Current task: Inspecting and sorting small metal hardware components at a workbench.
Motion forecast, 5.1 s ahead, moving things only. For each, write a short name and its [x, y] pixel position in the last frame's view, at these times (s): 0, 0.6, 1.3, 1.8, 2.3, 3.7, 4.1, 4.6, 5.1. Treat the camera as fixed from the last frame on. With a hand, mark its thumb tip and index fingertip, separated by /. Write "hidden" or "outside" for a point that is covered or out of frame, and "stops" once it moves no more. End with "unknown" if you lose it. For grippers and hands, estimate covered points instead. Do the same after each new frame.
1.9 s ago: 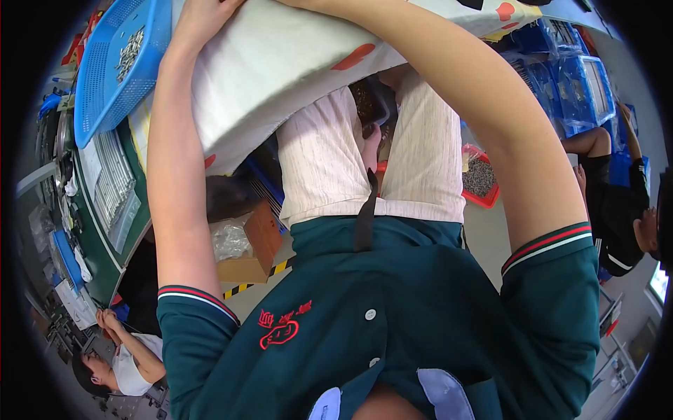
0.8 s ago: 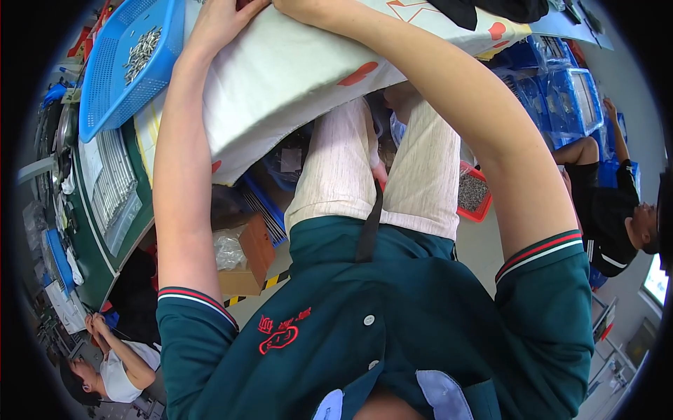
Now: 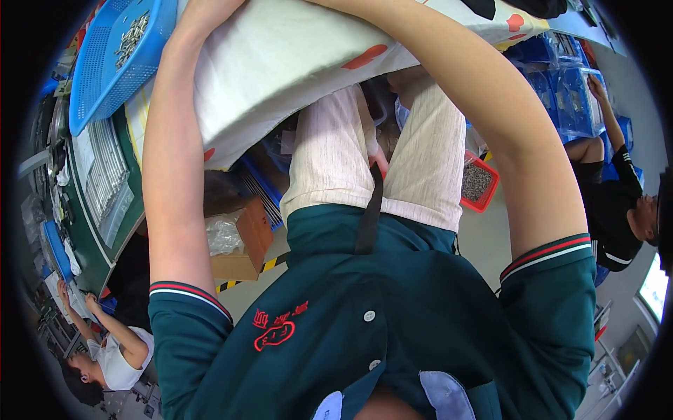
left hand: outside outside outside outside [229, 1]/outside outside outside outside outside

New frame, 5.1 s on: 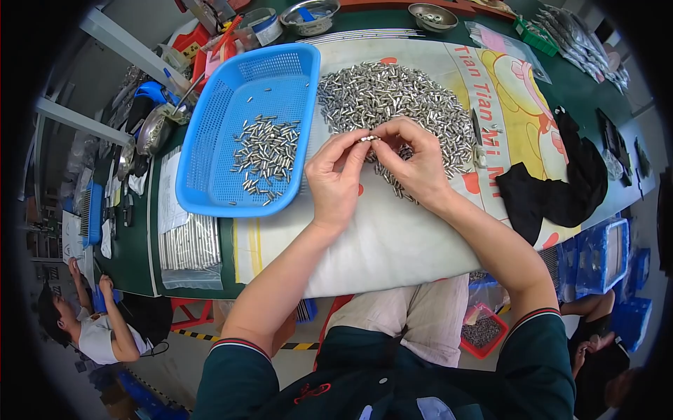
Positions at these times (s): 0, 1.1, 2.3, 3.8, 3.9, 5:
first bunch of small metal sleeves: [369, 139] [371, 139] [373, 153] [379, 155] stops
left hand: [362, 146]/[363, 136] [366, 147]/[368, 132] [365, 148]/[378, 150] [369, 149]/[387, 152] stops
right hand: [375, 144]/[374, 135] [377, 145]/[380, 137] [380, 151]/[383, 154] [388, 126]/[388, 142] [387, 126]/[385, 141] [378, 131]/[381, 154]

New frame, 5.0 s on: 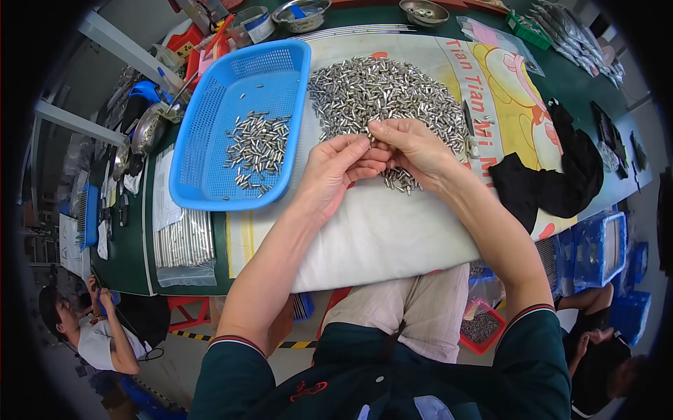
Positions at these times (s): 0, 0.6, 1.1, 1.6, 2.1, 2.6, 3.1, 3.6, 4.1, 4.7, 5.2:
single small metal sleeve: [370, 134] [370, 136] [370, 136] [370, 137] [427, 72] [476, 100] hidden hidden hidden hidden hidden
left hand: [361, 139]/[373, 144] [361, 141]/[371, 145] [358, 141]/[370, 145] [359, 142]/[371, 145] [354, 137]/[368, 138] [357, 135]/[372, 138] [360, 141]/[378, 141] [375, 151]/[382, 151] [365, 150]/[373, 144] [352, 147]/[355, 143] [336, 148]/[340, 151]
right hand: [368, 121]/[371, 145] [366, 125]/[366, 146] [366, 125]/[366, 144] [367, 126]/[373, 147] [428, 75]/[432, 81] [471, 100]/[489, 109] [328, 74]/[337, 70] [379, 146]/[370, 139] [382, 149]/[383, 141] [352, 146]/[348, 138] [345, 154]/[345, 145]

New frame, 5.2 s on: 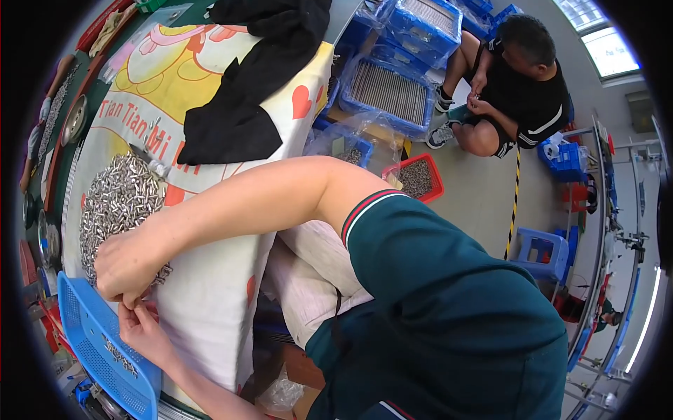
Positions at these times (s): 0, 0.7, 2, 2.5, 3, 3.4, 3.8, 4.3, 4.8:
first bunch of small metal sleeves: hidden hidden [117, 276] [118, 282] [117, 281] [94, 300] [80, 323] hidden hidden
left hand: [130, 296]/[135, 291] [124, 299]/[125, 291] [124, 289]/[125, 283] [119, 291]/[114, 284] [119, 290]/[113, 281] [123, 292]/[119, 285] [136, 290]/[134, 287] [150, 291]/[145, 286] [138, 287]/[135, 283]
right hand: [128, 304]/[124, 296] [121, 304]/[119, 295] [108, 275]/[117, 278] [113, 277]/[120, 284] [112, 276]/[119, 283] [93, 307]/[98, 300] [82, 321]/[79, 315] [145, 268]/[143, 268] [141, 263]/[137, 260]

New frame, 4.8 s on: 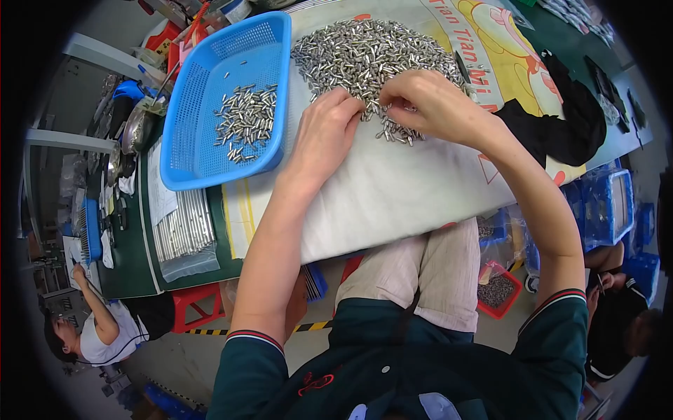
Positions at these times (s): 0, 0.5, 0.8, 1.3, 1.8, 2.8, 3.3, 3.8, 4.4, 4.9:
left hand: [353, 114]/[355, 109] [351, 124]/[350, 118] [358, 122]/[356, 118] [366, 121]/[365, 115] [366, 124]/[366, 120] [381, 141]/[385, 131] [379, 139]/[381, 137] [376, 143]/[379, 141] [375, 144]/[380, 142] [345, 88]/[347, 81]
right hand: [394, 112]/[390, 105] [376, 130]/[379, 127] [388, 142]/[390, 140] [419, 139]/[422, 141] [415, 152]/[415, 150] [409, 137]/[408, 136] [411, 137]/[408, 137] [413, 154]/[410, 151] [410, 156]/[410, 155] [370, 79]/[367, 70]

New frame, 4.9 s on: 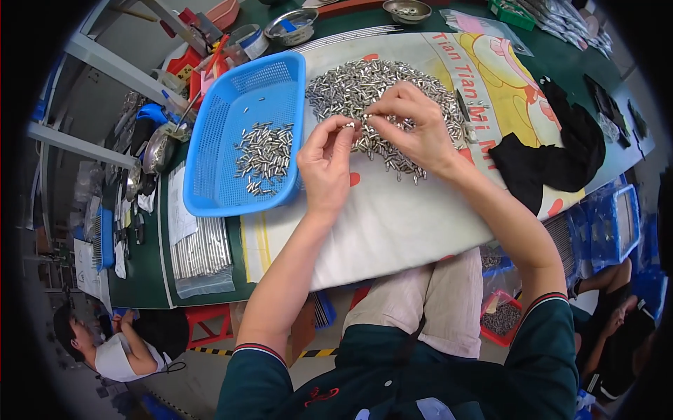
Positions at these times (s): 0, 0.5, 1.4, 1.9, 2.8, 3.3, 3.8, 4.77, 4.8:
second bunch of small metal sleeves: [355, 123] [366, 131] [368, 131] [370, 131] [373, 139] [376, 145] [374, 147] [369, 139] [370, 139]
left hand: [350, 132]/[351, 125] [357, 136]/[356, 127] [361, 138]/[361, 125] [360, 138]/[361, 126] [366, 141]/[372, 138] [367, 143]/[374, 141] [366, 145]/[372, 142] [363, 144]/[368, 139] [362, 144]/[367, 139]
right hand: [372, 123]/[369, 115] [370, 138]/[366, 130] [374, 138]/[370, 127] [372, 138]/[369, 129] [375, 147]/[378, 145] [377, 145]/[380, 146] [379, 156]/[383, 148] [377, 147]/[380, 140] [378, 147]/[380, 139]

